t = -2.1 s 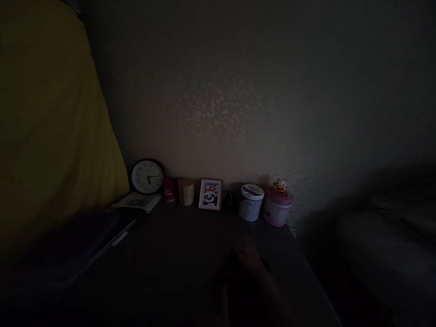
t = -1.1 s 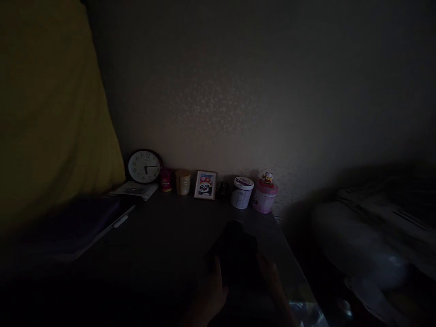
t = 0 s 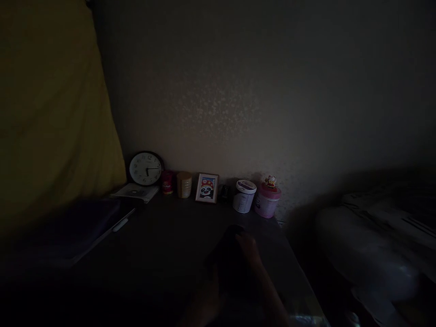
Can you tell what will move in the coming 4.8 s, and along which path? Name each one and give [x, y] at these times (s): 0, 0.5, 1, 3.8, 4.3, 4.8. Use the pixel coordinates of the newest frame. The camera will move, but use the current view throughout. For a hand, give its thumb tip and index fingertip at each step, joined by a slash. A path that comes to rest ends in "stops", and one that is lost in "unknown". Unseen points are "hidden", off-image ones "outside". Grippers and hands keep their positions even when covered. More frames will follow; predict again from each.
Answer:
black fabric folding umbrella: [234, 262] [232, 262] [233, 262] hidden hidden [242, 267]
left hand: [222, 286]/[217, 273] [223, 289]/[217, 278] [225, 294]/[216, 269] unknown

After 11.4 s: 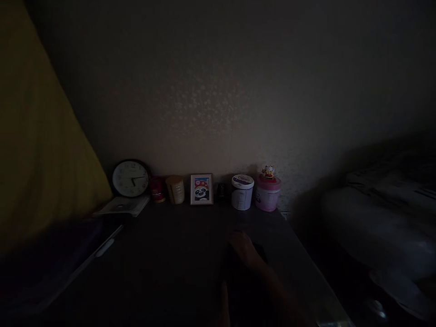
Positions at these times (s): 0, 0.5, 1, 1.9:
right hand: [233, 243]/[226, 241] [232, 251]/[225, 251] [269, 251]/[266, 252] [236, 255]/[235, 244]

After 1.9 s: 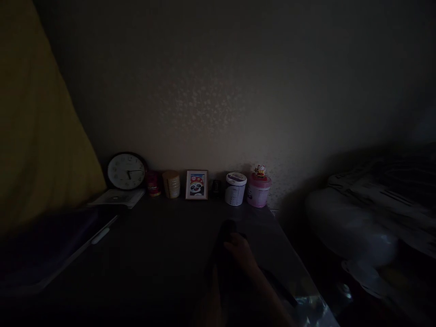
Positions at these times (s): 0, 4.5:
black fabric folding umbrella: [230, 265] [238, 269]
left hand: [225, 294]/[217, 281] [228, 295]/[225, 284]
right hand: [227, 243]/[227, 234] [256, 253]/[252, 252]

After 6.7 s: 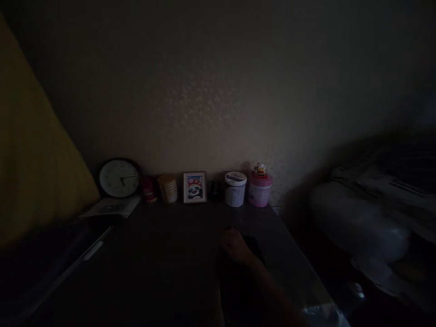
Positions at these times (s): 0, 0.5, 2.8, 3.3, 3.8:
right hand: [222, 243]/[221, 248] [258, 233]/[254, 233] [218, 270]/[214, 276] [219, 238]/[218, 241] [264, 244]/[258, 248]

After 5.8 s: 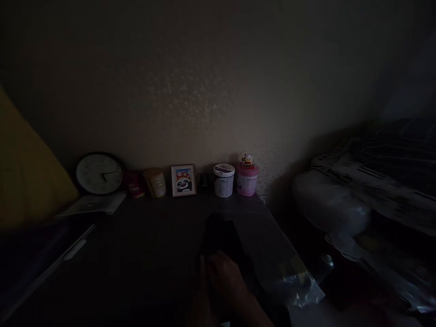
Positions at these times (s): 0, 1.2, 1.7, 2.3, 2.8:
left hand: [217, 288]/[211, 274] [216, 285]/[208, 269] [213, 284]/[202, 260] stops
right hand: [210, 264]/[204, 265] [218, 216]/[213, 215] [235, 228]/[230, 226] [228, 237]/[221, 226] [224, 228]/[222, 221]

